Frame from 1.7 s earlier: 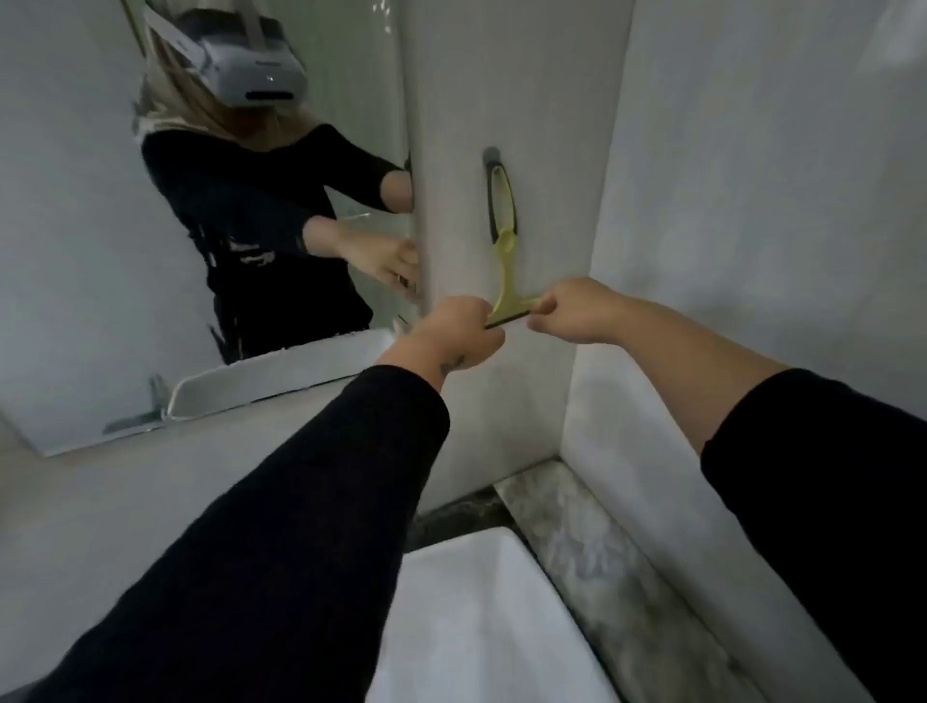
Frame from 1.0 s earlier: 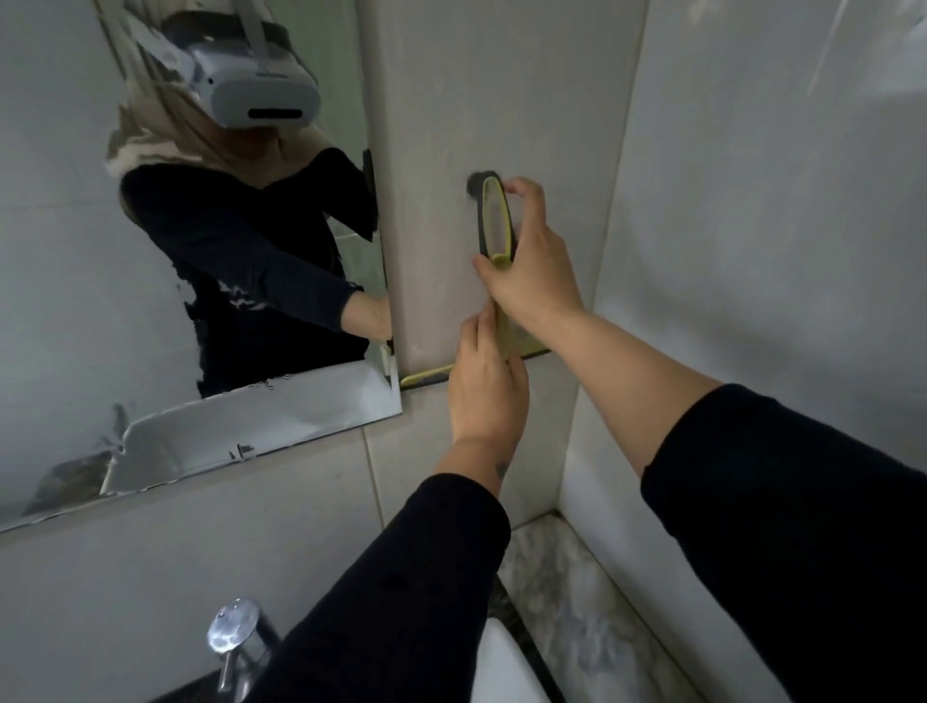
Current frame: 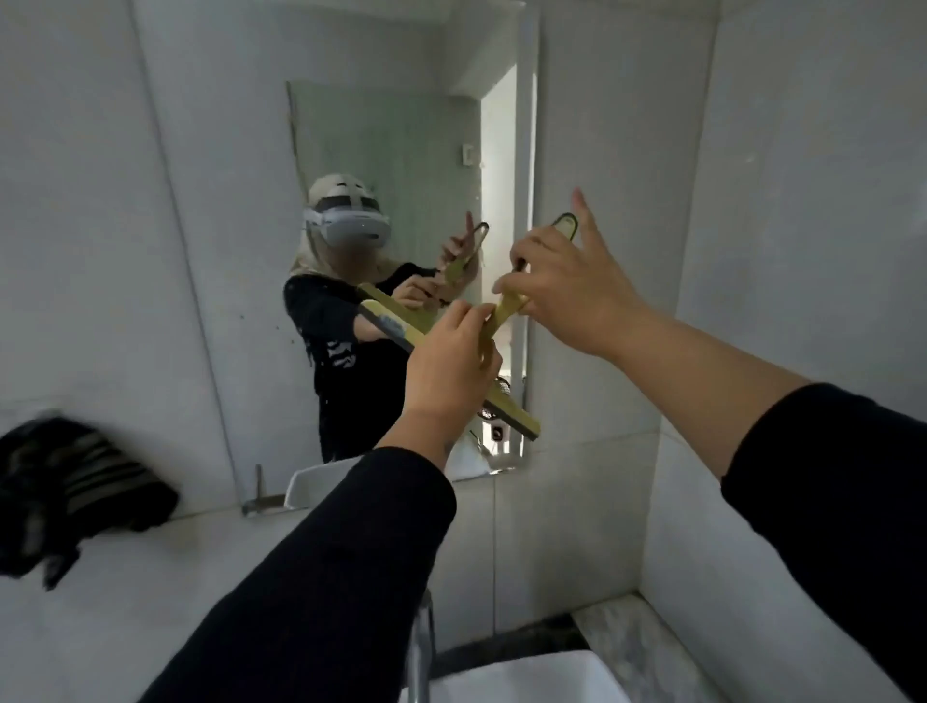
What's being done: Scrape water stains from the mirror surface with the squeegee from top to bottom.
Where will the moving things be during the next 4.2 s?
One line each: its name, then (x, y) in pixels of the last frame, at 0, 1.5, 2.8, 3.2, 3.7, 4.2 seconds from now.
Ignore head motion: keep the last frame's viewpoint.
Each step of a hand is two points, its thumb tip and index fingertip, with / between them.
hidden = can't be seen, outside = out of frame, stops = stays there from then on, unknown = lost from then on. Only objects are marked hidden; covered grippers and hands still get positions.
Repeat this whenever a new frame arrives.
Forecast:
yellow squeegee: (500, 313) outside (480, 104) (359, 134) (279, 147) (405, 163)
left hand: (491, 342)/(489, 304) (301, 250)/(214, 178) (300, 258)/(223, 187) (287, 286)/(186, 223) (280, 283)/(182, 225) (278, 288)/(185, 229)
right hand: (530, 301)/(512, 287) (317, 1)/outside (472, 140)/(492, 96) (339, 165)/(373, 125) (318, 183)/(288, 128) (446, 193)/(412, 153)

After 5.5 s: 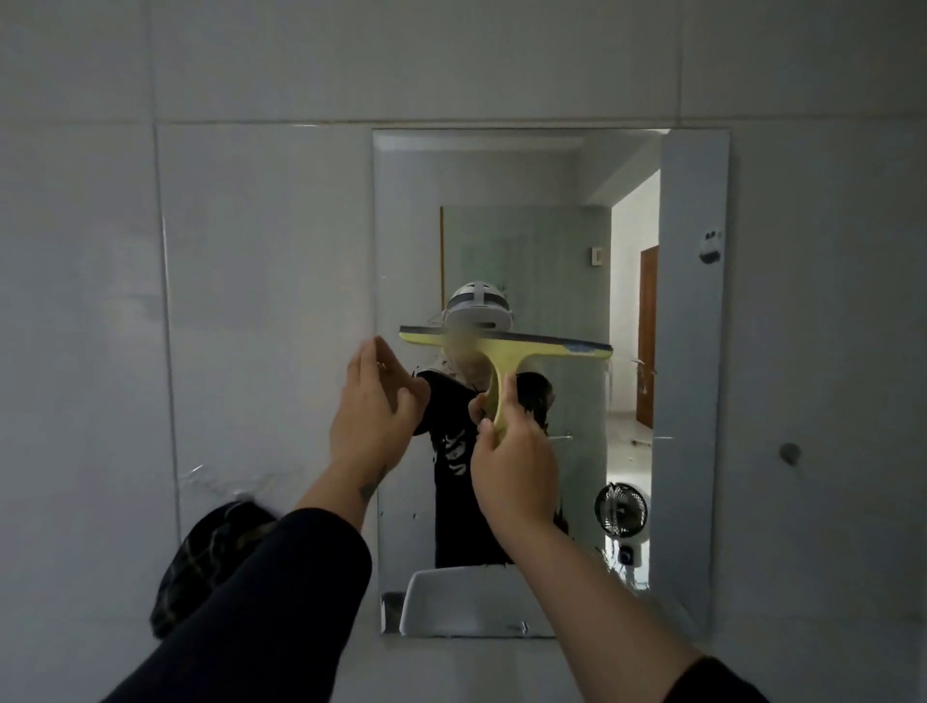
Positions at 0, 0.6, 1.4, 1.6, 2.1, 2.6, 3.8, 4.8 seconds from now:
yellow squeegee: (505, 371) (536, 403) (673, 444) (648, 472) (539, 502) (538, 514) (589, 511) (616, 584)
left hand: (404, 390)/(381, 341) (438, 439)/(419, 366) (442, 450)/(419, 372) (439, 436)/(413, 369) (429, 432)/(417, 371) (437, 425)/(419, 370) (448, 440)/(416, 375) (430, 445)/(416, 376)
right hand: (490, 414)/(512, 363) (583, 440)/(543, 393) (683, 494)/(684, 438) (637, 520)/(652, 466) (514, 556)/(543, 504) (514, 569)/(539, 515) (645, 594)/(605, 519) (597, 636)/(620, 582)

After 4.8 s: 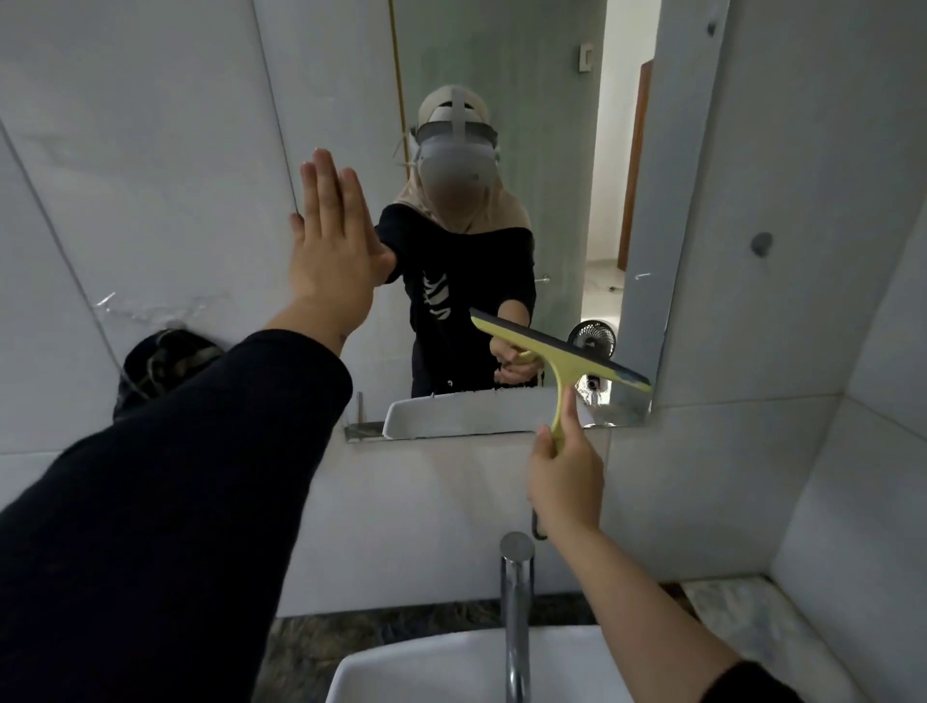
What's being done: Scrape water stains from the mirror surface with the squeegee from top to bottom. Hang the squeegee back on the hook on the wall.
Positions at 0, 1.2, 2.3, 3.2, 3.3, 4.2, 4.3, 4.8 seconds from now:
yellow squeegee: (566, 380) (481, 436) (649, 461) (809, 515) (819, 500) (807, 330) (801, 330) (819, 320)
left hand: (368, 254)/(338, 168) (399, 335)/(375, 272) (498, 379)/(504, 304) (700, 509)/(744, 460) (704, 496)/(741, 443) (726, 449)/(740, 368) (728, 458)/(736, 373) (679, 419)/(709, 395)
right hand: (545, 424)/(570, 378) (547, 465)/(518, 408) (630, 494)/(625, 440) (813, 499)/(801, 468) (802, 471)/(793, 434) (750, 277)/(766, 239) (744, 284)/(764, 245) (712, 331)/(721, 275)

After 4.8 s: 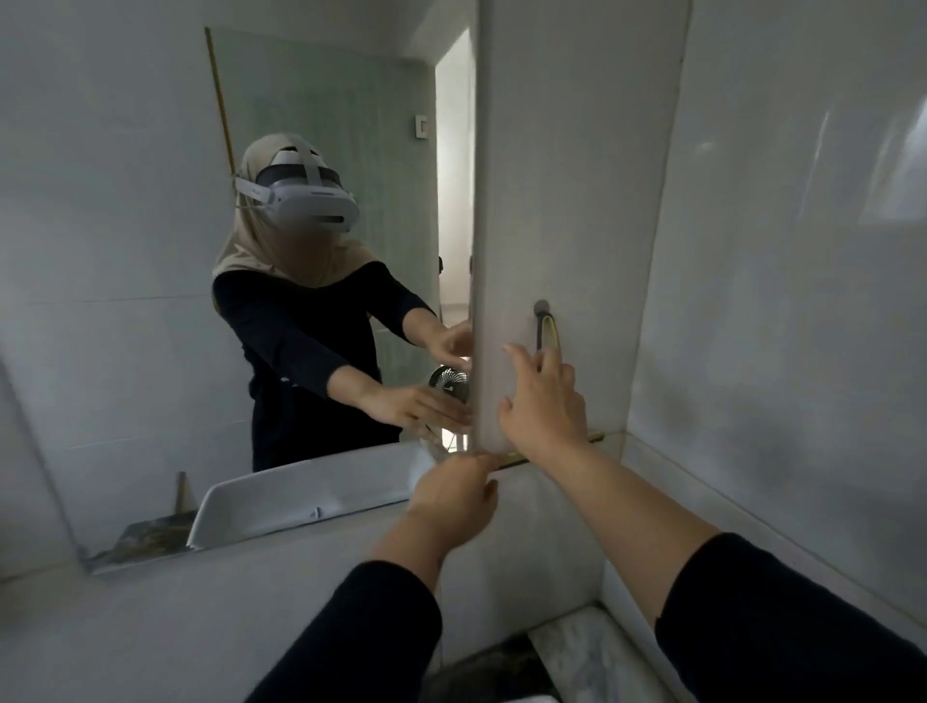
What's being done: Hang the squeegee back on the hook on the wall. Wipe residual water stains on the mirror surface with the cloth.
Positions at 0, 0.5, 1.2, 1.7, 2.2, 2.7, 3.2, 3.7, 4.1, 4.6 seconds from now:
yellow squeegee: (549, 399) (373, 472) stops
dark striped cloth: outside outside outside outside (48, 339) (60, 55) outside outside outside (459, 46)
left hand: (488, 480)/(514, 451) (29, 494)/(77, 463) outside outside outside outside (61, 174)/outside (65, 176)/outside (61, 175)/outside (70, 183)/outside
right hand: (505, 393)/(508, 340) (132, 453)/(125, 406) outside outside outside outside outside outside outside outside

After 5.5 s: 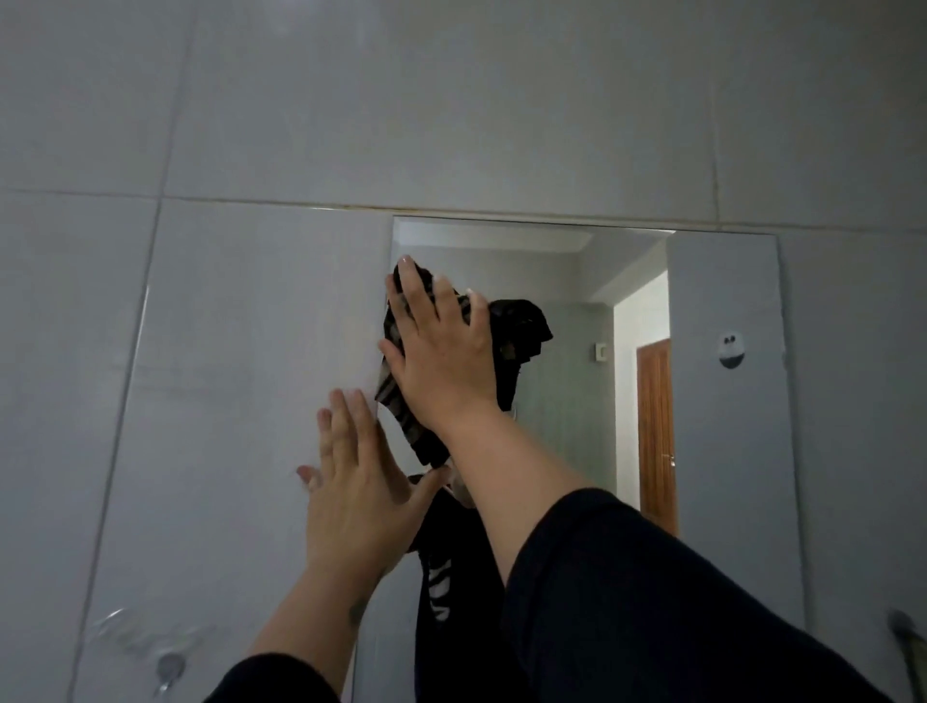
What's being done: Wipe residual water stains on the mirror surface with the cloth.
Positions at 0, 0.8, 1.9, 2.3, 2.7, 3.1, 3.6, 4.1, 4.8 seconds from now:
dark striped cloth: (446, 355) (674, 409) (568, 449) (430, 505) (505, 544) (644, 570) (789, 643) (613, 654) outside
left hand: (451, 464)/(347, 393) (460, 510)/(371, 431) (416, 562)/(336, 483) (397, 590)/(331, 510) (406, 588)/(335, 506) (423, 626)/(348, 546) (438, 641)/(351, 549) (436, 636)/(351, 546) outside/(314, 696)
right hand: (388, 337)/(401, 272) (613, 391)/(625, 333) (500, 436)/(522, 375) (366, 497)/(367, 430) (440, 542)/(441, 469) (579, 548)/(586, 478) (746, 589)/(783, 540) (547, 623)/(565, 557) outside/(356, 647)

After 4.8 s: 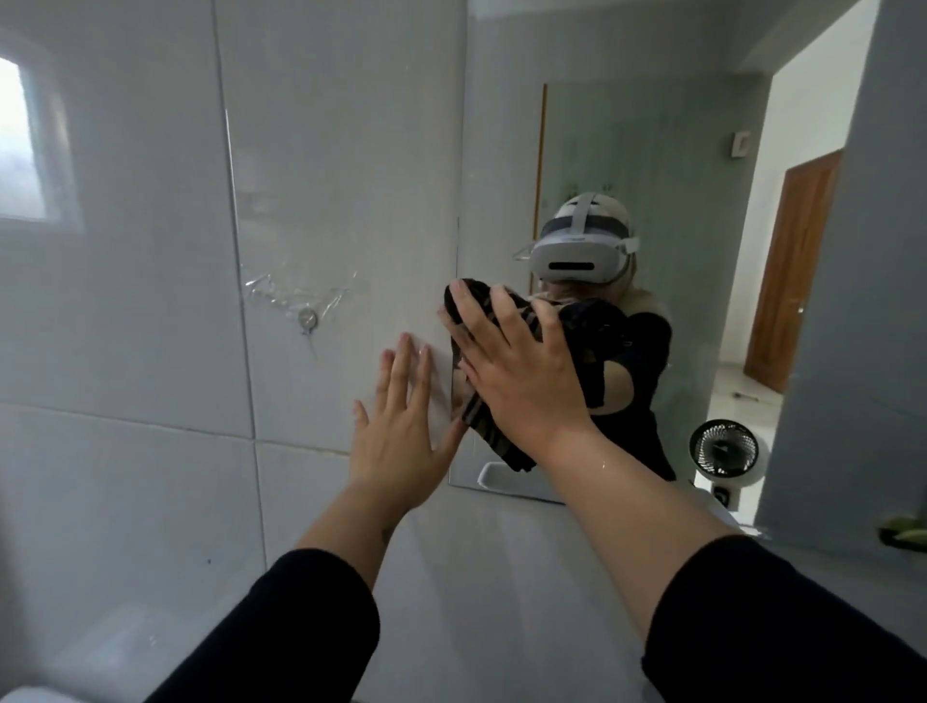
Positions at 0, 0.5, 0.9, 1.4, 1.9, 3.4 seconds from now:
dark striped cloth: (519, 365) (671, 420) (847, 462) (829, 541) (655, 518) (334, 385)
left hand: (470, 410)/(421, 343) (505, 432)/(442, 351) (508, 438)/(441, 357) (504, 441)/(443, 366) (471, 448)/(441, 382) (257, 349)/(284, 316)
right hand: (470, 357)/(454, 295) (600, 397)/(608, 335) (786, 422)/(835, 366) (773, 495)/(823, 455) (598, 498)/(579, 457) (343, 353)/(321, 319)

